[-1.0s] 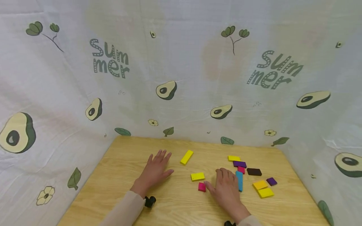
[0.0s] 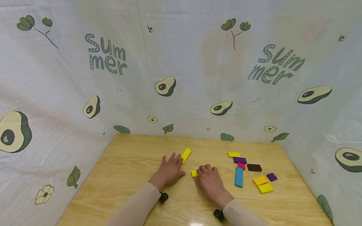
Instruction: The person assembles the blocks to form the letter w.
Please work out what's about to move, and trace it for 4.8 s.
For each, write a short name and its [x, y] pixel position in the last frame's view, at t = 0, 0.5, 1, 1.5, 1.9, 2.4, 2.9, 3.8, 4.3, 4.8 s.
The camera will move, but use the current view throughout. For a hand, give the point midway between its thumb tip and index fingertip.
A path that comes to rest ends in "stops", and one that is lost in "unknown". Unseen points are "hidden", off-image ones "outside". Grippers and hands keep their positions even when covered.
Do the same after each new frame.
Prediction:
long yellow block: [186, 156] [183, 165] [182, 167] [182, 168] [181, 167] [174, 167] [175, 181] stops
left hand: [185, 168] [182, 177] [184, 170] [185, 172] [183, 171] [176, 172] [176, 186] stops

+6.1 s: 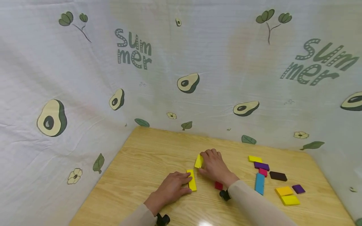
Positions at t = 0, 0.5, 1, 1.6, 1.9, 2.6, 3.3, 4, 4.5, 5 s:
short yellow block: [199, 161] [192, 161] [189, 161] stops
left hand: [193, 187] [193, 187] [193, 187] [193, 186] [193, 186] [193, 187] [192, 176] stops
right hand: [201, 164] [195, 163] [191, 162] [191, 163] [191, 164] [191, 165] [196, 163] [212, 174] [219, 184] [223, 188]

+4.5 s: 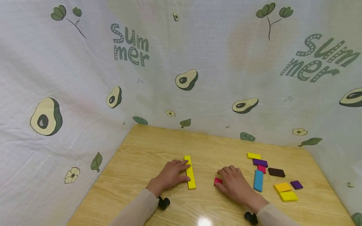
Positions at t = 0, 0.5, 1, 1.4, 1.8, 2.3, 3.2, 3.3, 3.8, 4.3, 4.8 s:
pink square block: [218, 181] [218, 182] [214, 184] [206, 189] [201, 191] stops
right hand: [218, 182] [222, 185] [217, 187] [209, 192] [205, 195] [204, 195] [204, 196] [203, 196] [215, 189] [243, 185] [271, 185]

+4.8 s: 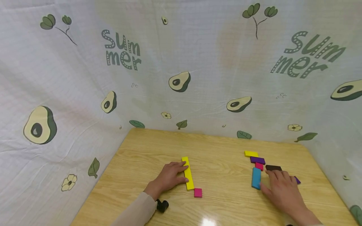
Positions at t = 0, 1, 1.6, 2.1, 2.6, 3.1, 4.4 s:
orange block: [279, 183] [280, 184] [279, 183] [268, 176] [235, 171] [211, 177] [205, 182]
right hand: [268, 182] [288, 190] [286, 190] [275, 181] [240, 176] [214, 180] [207, 186]

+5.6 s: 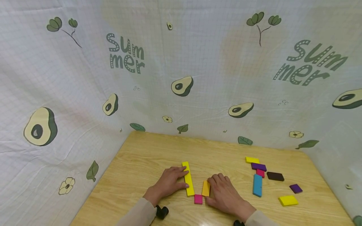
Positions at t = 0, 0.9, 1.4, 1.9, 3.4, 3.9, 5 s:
right hand: [208, 193] [213, 189] [210, 189] [208, 192] [234, 171] [259, 170] [256, 171]

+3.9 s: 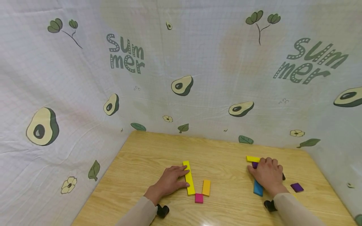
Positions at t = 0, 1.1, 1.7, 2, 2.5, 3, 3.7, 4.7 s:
purple rectangular block: [255, 165] [252, 167] [248, 167] [236, 166] [217, 169] [214, 170] [210, 172] [208, 173]
right hand: [260, 168] [257, 170] [253, 171] [241, 169] [220, 172] [218, 172] [214, 174] [212, 175]

